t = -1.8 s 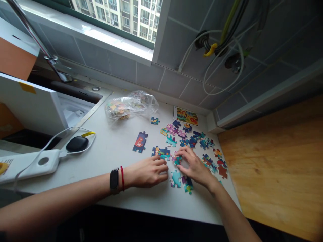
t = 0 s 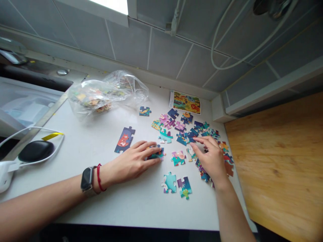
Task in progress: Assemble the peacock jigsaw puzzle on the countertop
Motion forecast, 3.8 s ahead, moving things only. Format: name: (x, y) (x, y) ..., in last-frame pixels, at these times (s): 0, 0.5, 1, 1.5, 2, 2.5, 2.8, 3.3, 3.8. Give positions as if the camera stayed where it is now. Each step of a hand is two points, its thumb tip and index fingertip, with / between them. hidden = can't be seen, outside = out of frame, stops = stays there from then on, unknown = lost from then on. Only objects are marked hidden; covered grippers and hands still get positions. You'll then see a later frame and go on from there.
dark blue puzzle piece: (182, 138) (182, 138) (182, 138) (182, 138) (182, 138) (184, 141) (186, 150) (172, 160) (171, 156)
right hand: (191, 143)/(192, 140) (186, 143)/(190, 135) (192, 143)/(191, 137) (200, 141)/(199, 137) (186, 142)/(188, 134) (185, 143)/(189, 139) (188, 144)/(185, 141) (173, 153)/(171, 147) (168, 161)/(165, 149)

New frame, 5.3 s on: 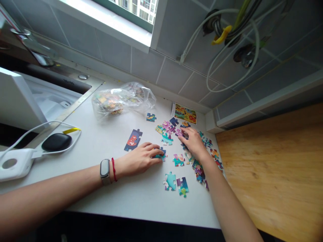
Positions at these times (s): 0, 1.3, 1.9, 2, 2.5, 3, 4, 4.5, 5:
purple puzzle piece with eyes: (180, 133) (168, 156) (166, 160) (167, 159) (168, 158) (168, 157) (177, 167) stops
left hand: (155, 161)/(161, 162) (152, 158)/(164, 151) (153, 158)/(165, 149) (153, 158)/(166, 148) (153, 158)/(166, 147) (153, 159)/(162, 158) (154, 157)/(167, 145) (155, 158)/(164, 158) (169, 189)/(175, 183)
right hand: (178, 136)/(177, 129) (170, 160)/(164, 157) (173, 161)/(167, 152) (168, 163)/(168, 152) (169, 163)/(165, 153) (168, 162)/(165, 152) (175, 171)/(175, 161) (202, 153)/(198, 149) (205, 156)/(200, 155)

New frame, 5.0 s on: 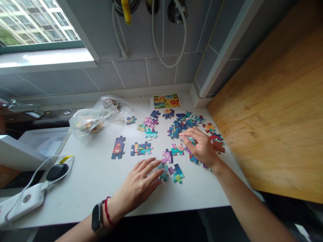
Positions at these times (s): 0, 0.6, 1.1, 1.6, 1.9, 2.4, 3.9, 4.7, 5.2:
light turquoise puzzle piece with white patch: (163, 173) (149, 174) (145, 172) (149, 168) (150, 169) (154, 153) (160, 136) (158, 138) (158, 139)
teal puzzle piece with dotted curve: (151, 134) (151, 134) (151, 134) (151, 134) (151, 134) (151, 134) (151, 134) (152, 133) (158, 128)
purple, teal and lime puzzle piece: (177, 173) (177, 173) (177, 174) (182, 179) stops
left hand: (159, 181)/(164, 172) (145, 180)/(148, 171) (144, 173)/(147, 165) (149, 168)/(150, 164) (150, 166)/(147, 167) (148, 149)/(149, 146) (138, 155)/(141, 154) (142, 162)/(145, 159) (142, 162)/(143, 159)
right hand: (183, 136)/(179, 137) (171, 174)/(169, 168) (178, 185)/(171, 171) (172, 161)/(170, 157) (168, 161)/(164, 152) (154, 154)/(146, 141) (161, 138)/(158, 138) (153, 139)/(148, 131) (158, 124)/(155, 122)

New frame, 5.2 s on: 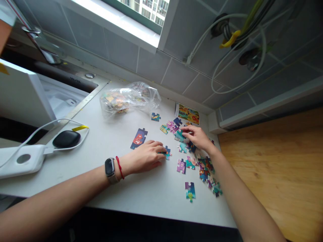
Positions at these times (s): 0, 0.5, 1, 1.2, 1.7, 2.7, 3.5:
teal puzzle piece with dotted curve: (180, 136) (183, 137) (182, 137) (182, 136) (185, 135) (201, 188) (201, 188)
left hand: (161, 163)/(163, 161) (161, 163)/(163, 161) (160, 163)/(163, 161) (160, 163)/(163, 161) (160, 161)/(165, 159) (171, 157)/(177, 152) (179, 147)/(184, 142)
right hand: (182, 133)/(179, 130) (184, 134)/(180, 132) (182, 135)/(181, 129) (181, 139)/(181, 131) (185, 134)/(185, 129) (220, 187)/(218, 176) (209, 158)/(206, 157)

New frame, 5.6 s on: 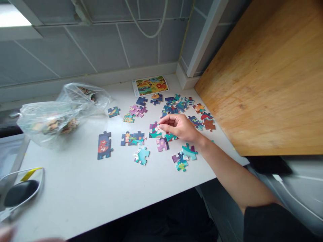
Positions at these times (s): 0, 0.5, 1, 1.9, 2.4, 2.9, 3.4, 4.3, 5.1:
light turquoise puzzle piece with white patch: (142, 156) (141, 158) (132, 167) (126, 174) stops
teal puzzle piece with dotted curve: (189, 152) (189, 152) (188, 152) (160, 164) (157, 142) (148, 139) stops
white, purple and teal puzzle piece: (157, 130) (149, 145) (149, 145) (148, 142) (144, 151) (141, 152) (138, 153) (138, 155) (137, 158)
right hand: (157, 128)/(159, 127) (162, 130)/(158, 130) (189, 156)/(182, 147) (165, 168)/(155, 159) (159, 146)/(152, 138) (151, 144)/(147, 142) (150, 146)/(146, 145) (150, 143)/(144, 140) (150, 143)/(145, 140)

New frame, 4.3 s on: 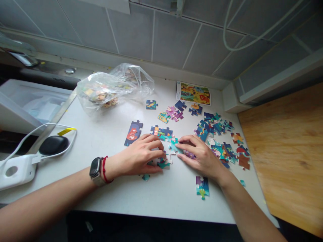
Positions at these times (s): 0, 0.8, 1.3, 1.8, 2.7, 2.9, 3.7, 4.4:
light turquoise puzzle piece with white patch: (146, 176) (146, 176) (146, 176) (143, 171) (166, 146) (167, 147) (167, 152) (168, 150)
left hand: (163, 169)/(165, 159) (155, 152)/(162, 150) (137, 179)/(145, 157) (142, 174)/(147, 163) (161, 148)/(163, 149) (160, 150)/(165, 151) (161, 151)/(168, 152) (164, 155)/(168, 152)
right hand: (179, 153)/(174, 147) (180, 154)/(176, 148) (182, 153)/(176, 150) (181, 156)/(177, 150) (172, 171)/(167, 164) (168, 170)/(167, 162) (165, 169)/(163, 165) (169, 171)/(168, 164)

